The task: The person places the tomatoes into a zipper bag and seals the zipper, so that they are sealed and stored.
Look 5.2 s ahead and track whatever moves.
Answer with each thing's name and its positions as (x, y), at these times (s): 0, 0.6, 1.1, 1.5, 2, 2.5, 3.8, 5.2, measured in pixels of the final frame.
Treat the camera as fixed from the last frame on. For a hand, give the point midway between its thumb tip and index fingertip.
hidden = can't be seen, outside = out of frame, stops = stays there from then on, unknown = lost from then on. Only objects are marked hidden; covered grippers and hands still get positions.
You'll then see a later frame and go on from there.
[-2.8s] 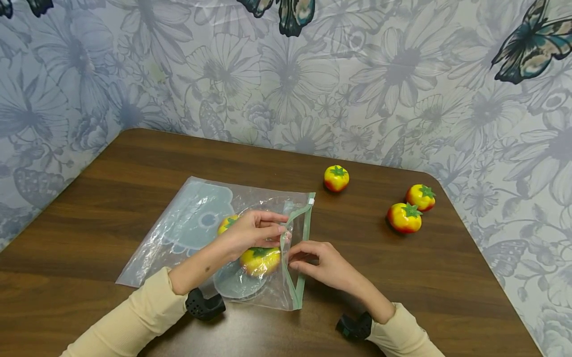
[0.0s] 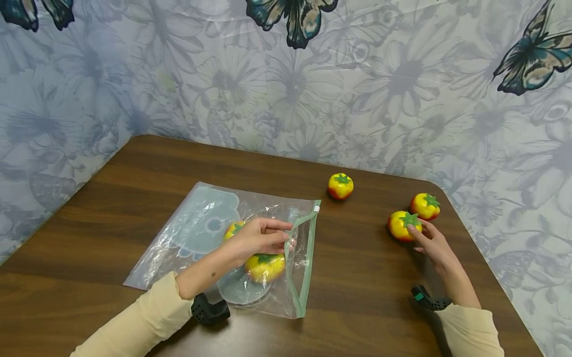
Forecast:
yellow-red tomato: (404, 226) (396, 227) (377, 225) (354, 226) (336, 231) (314, 244) (302, 250) (292, 253)
right hand: (416, 225) (406, 224) (387, 221) (363, 221) (343, 226) (320, 238) (305, 244) (300, 258)

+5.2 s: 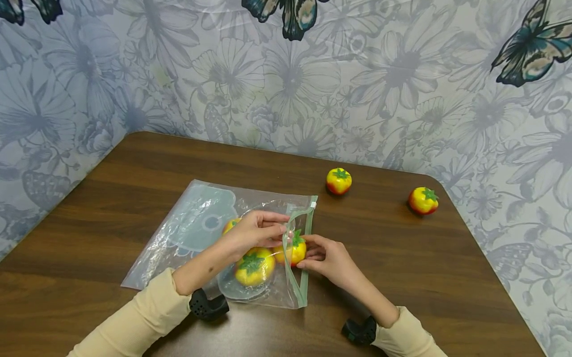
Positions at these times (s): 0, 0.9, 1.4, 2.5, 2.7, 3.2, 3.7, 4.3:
yellow-red tomato: (290, 249) (280, 253) (273, 251) (263, 251) stops
right hand: (298, 254) (293, 255) (289, 255) (286, 256) (294, 248) (333, 206) (349, 188) (349, 178)

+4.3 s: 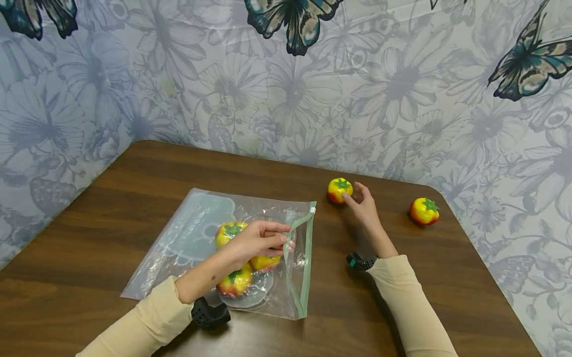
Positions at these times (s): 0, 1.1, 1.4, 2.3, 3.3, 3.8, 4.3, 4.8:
yellow-red tomato: (340, 191) (339, 190) (339, 190) (335, 207) (330, 230) (329, 236) (314, 246) (307, 250)
right hand: (351, 188) (344, 189) (343, 189) (340, 207) (333, 231) (333, 238) (317, 248) (309, 250)

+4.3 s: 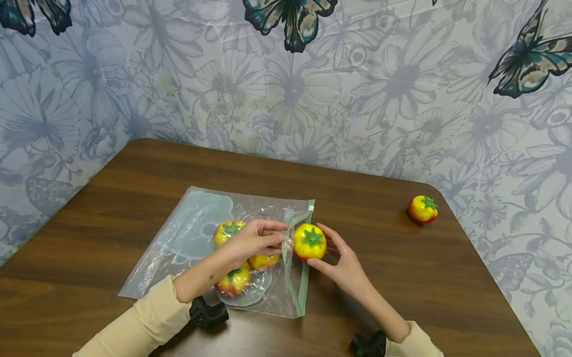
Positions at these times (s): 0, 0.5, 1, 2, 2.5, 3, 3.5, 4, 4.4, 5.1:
yellow-red tomato: (309, 242) (302, 245) (297, 251) (296, 251) (283, 251) (270, 258) (265, 263) stops
right hand: (313, 244) (305, 246) (298, 252) (307, 252) (296, 252) (287, 257) (287, 261) (329, 236) (390, 206) (433, 201)

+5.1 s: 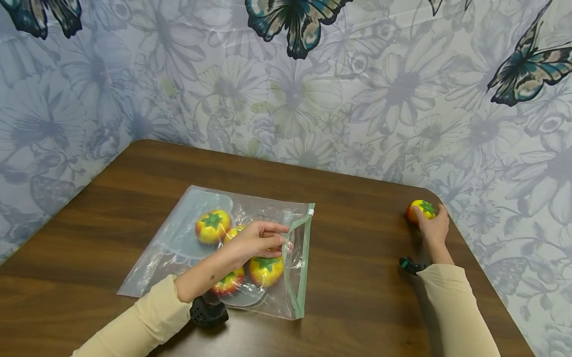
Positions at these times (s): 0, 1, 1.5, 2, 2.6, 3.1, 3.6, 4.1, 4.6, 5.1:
yellow-red tomato: (421, 212) (411, 209) (379, 203) (341, 216) (312, 247) (305, 257) (304, 259) (302, 259) (290, 255) (279, 251)
right hand: (432, 206) (414, 206) (379, 201) (340, 215) (310, 248) (300, 258) (309, 260) (314, 261) (300, 259) (290, 255)

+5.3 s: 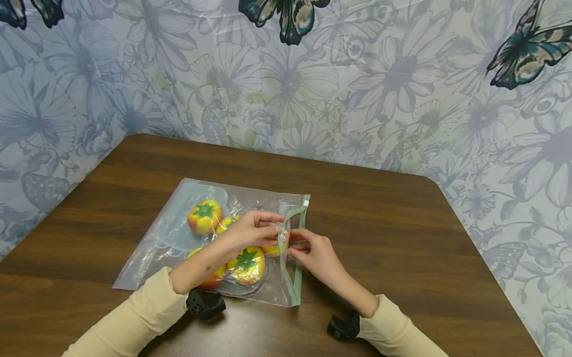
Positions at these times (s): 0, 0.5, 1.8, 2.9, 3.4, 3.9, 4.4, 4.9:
clear zipper bag with green seal: (217, 242) (215, 245) (218, 254) (218, 265) (255, 280) (264, 275) stops
yellow-red tomato: (229, 227) (229, 227) (229, 227) (234, 250) (270, 268) (272, 260) stops
yellow-red tomato: (247, 266) (247, 266) (247, 266) (263, 268) (308, 259) (305, 244) (299, 241) (299, 241)
yellow-red tomato: (274, 244) (273, 245) (273, 245) (270, 232) (287, 227) (279, 221) (273, 219) (273, 219)
yellow-red tomato: (206, 271) (206, 271) (206, 271) (226, 295) (303, 303) (308, 287) (305, 279) (305, 279)
yellow-red tomato: (205, 216) (205, 216) (205, 216) (194, 253) (239, 299) (248, 297) stops
left hand: (281, 226) (284, 231) (303, 206) (273, 180) (242, 186) (225, 185) (222, 178) (228, 173)
right hand: (286, 245) (311, 226) (297, 220) (320, 282) (350, 228) (342, 205) (335, 203) (294, 171)

